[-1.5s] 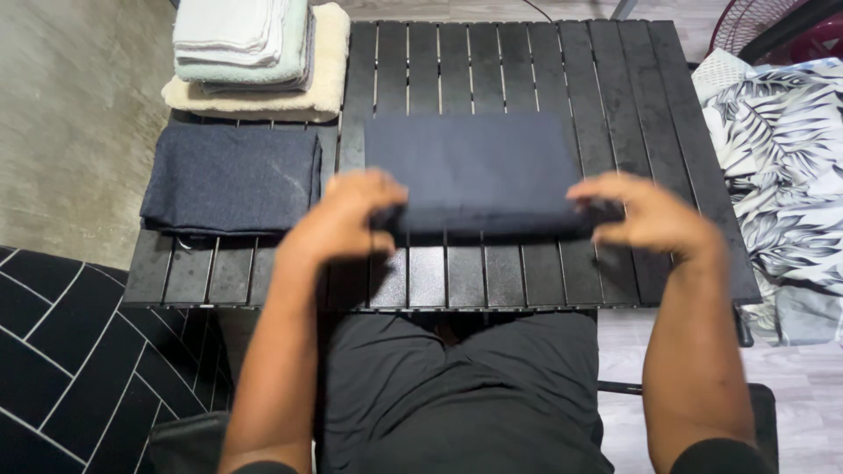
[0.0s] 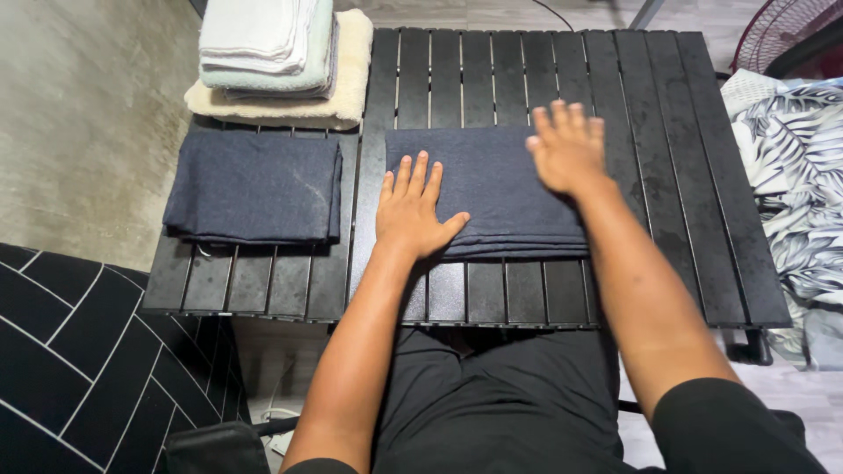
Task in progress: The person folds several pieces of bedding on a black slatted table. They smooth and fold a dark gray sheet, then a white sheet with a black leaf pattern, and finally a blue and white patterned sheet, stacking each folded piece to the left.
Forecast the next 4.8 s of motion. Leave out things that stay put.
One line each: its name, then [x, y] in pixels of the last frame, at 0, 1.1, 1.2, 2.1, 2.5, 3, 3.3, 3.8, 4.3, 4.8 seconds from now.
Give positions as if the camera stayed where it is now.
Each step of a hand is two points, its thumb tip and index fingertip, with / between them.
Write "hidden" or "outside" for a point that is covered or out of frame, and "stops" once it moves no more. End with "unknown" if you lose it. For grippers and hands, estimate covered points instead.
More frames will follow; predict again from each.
dark gray folded sheet: [487, 192] [489, 194] [489, 193] [497, 176] [486, 170] [491, 174] [504, 187] [508, 188] [512, 161] [514, 147]
left hand: [464, 216]/[435, 162] [461, 177]/[439, 132] [440, 166]/[416, 125] [457, 218]/[464, 187] [421, 227]/[454, 213] [423, 219]/[445, 208] [436, 247]/[456, 199] [445, 232]/[459, 204] [450, 166]/[439, 149] [442, 163]/[436, 146]
right hand: [528, 139]/[538, 105] [512, 194]/[529, 153] [513, 193]/[531, 153] [516, 192]/[560, 168] [567, 227]/[538, 208] [591, 222]/[564, 213] [584, 200]/[578, 190] [592, 188]/[586, 174] [558, 190]/[578, 122] [568, 173]/[623, 118]

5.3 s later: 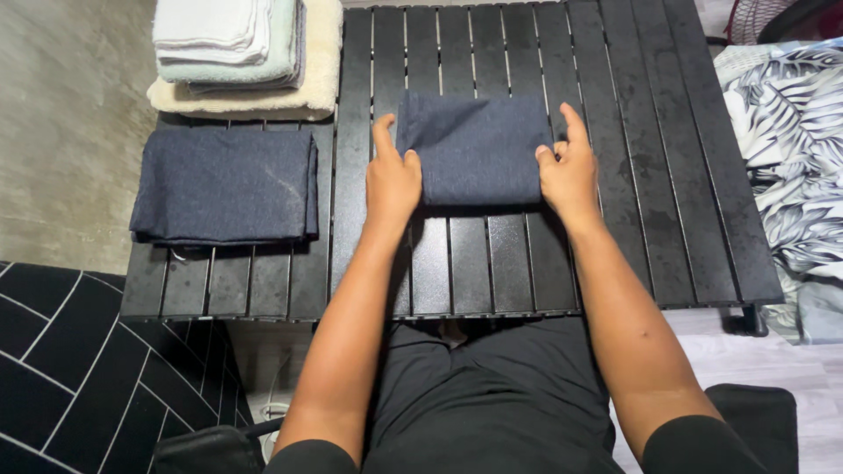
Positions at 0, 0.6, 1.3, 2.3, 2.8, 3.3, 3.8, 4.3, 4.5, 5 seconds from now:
dark gray folded sheet: [477, 150] [472, 173] [471, 179] [478, 161] [466, 184] [463, 181] [474, 180] stops
left hand: [410, 153]/[388, 120] [459, 173]/[451, 134] [445, 170]/[435, 131] [425, 162]/[416, 126] [389, 215]/[413, 200] [437, 183]/[413, 134] [444, 191]/[413, 139] [446, 195]/[410, 137] [445, 197]/[412, 139] [478, 163]/[478, 122]
right hand: [544, 153]/[565, 107] [463, 175]/[466, 135] [462, 173]/[470, 136] [538, 153]/[537, 125] [541, 223]/[522, 210] [464, 181]/[472, 135] [435, 184]/[438, 140] [461, 205]/[470, 160] [528, 197]/[544, 159] [484, 171]/[488, 129]

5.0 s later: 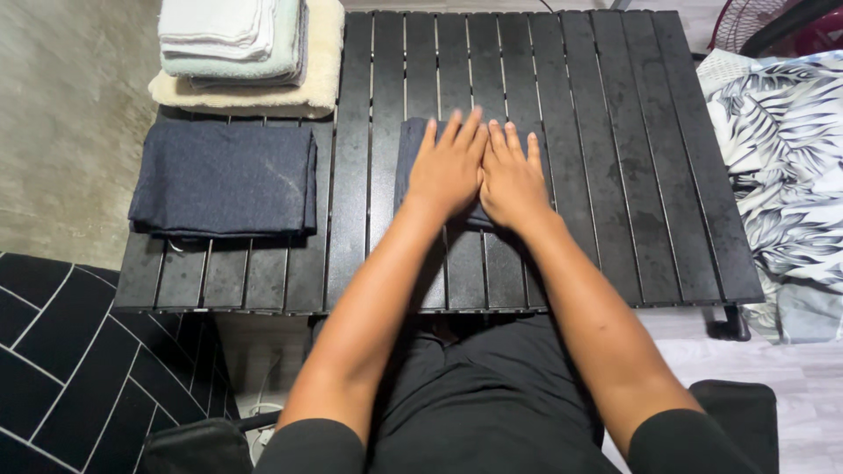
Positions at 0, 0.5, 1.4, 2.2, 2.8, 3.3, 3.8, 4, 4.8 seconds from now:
dark gray folded sheet: [472, 174] [473, 178] [437, 180] [219, 178] [211, 179] [213, 171] stops
white sheet with black leaf pattern: [785, 169] [785, 169] [785, 169] [785, 169] [785, 169] [785, 169] [840, 174] [683, 143] [535, 189]
left hand: [477, 161]/[477, 122] [429, 166]/[412, 125] [385, 158]/[355, 116] [255, 155]/[212, 119] [344, 166]/[320, 126] [482, 203]/[480, 166] [485, 198]/[480, 152] [480, 202]/[471, 159] [396, 175]/[386, 153]
right hand: [482, 170]/[487, 129] [510, 171]/[527, 134] [497, 156]/[499, 138] [318, 193]/[327, 163] [383, 218]/[377, 187] [700, 157]/[717, 144] [730, 126]/[732, 101] [527, 188]/[498, 158] [673, 153]/[673, 134]

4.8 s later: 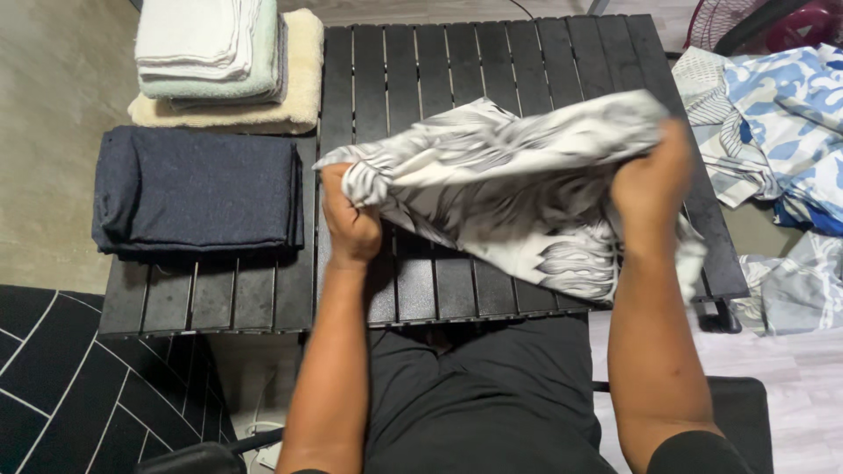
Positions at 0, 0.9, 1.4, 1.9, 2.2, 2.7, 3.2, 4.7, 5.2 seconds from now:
white sheet with black leaf pattern: [514, 191] [500, 228] [486, 237] [518, 209] [530, 212] [493, 86] [496, 87] [531, 172] [509, 172]
left hand: [378, 182]/[369, 160] [382, 209]/[382, 194] [409, 158]/[399, 148] [335, 120]/[341, 109] [310, 183]/[326, 133] [243, 3]/[238, 24] [239, 164]/[299, 149] [378, 134]/[364, 98] [320, 55]/[318, 29]
right hand: [650, 151]/[649, 132] [664, 260]/[673, 214] [578, 165]/[594, 133] [699, 116]/[716, 98] [739, 106]/[746, 104] [713, 36]/[727, 52] [705, 172]/[728, 170] [555, 168]/[558, 155] [565, 99]/[577, 82]

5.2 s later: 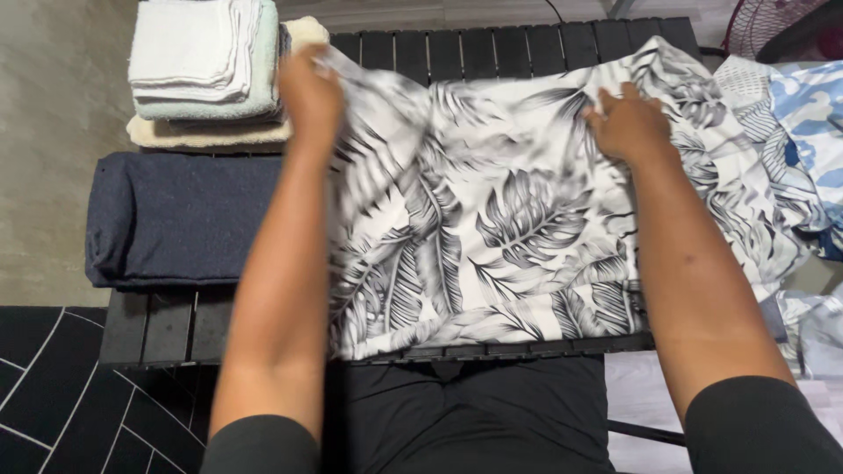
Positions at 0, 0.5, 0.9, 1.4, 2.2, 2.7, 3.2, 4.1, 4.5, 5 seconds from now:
white sheet with black leaf pattern: [527, 211] [495, 169] [505, 175] [515, 188] [515, 197] [559, 214] [592, 185] [512, 239] [496, 140] [483, 153]
left hand: [322, 69]/[319, 40] [242, 5]/outside [372, 196]/[352, 166] [403, 278]/[370, 195] [351, 292]/[370, 279] [387, 245]/[416, 215] [373, 234]/[368, 224] [348, 371]/[394, 325] [350, 105]/[284, 44] [414, 240]/[390, 240]
right hand: [589, 112]/[603, 92] [574, 106]/[588, 63] [587, 173]/[617, 151] [599, 226]/[609, 187] [554, 256]/[563, 218] [485, 275]/[476, 260] [587, 206]/[600, 204] [715, 201]/[696, 177] [621, 33]/[648, 10] [607, 175]/[615, 173]

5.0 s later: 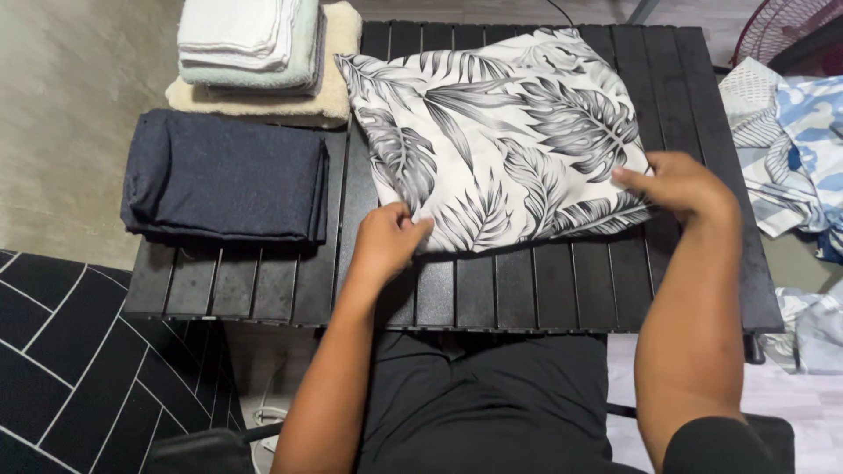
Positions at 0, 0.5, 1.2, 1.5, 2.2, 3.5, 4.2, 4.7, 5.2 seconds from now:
white sheet with black leaf pattern: [501, 145] [492, 150] [500, 170] [494, 182] [502, 192] [508, 189] [501, 197] [502, 188] [510, 215]
left hand: [431, 219]/[407, 220] [394, 194]/[383, 197] [389, 245]/[358, 199] [389, 246]/[353, 201] [401, 224]/[397, 190] [447, 151]/[425, 108] [432, 211]/[426, 190] [380, 275]/[384, 261] [374, 205]/[369, 198]
right hand: [618, 174]/[625, 175] [627, 192]/[614, 181] [640, 231]/[634, 231] [629, 275]/[668, 258] [542, 250]/[565, 194] [603, 142]/[626, 114] [591, 225]/[600, 199] [624, 281]/[622, 265] [671, 217]/[667, 207]

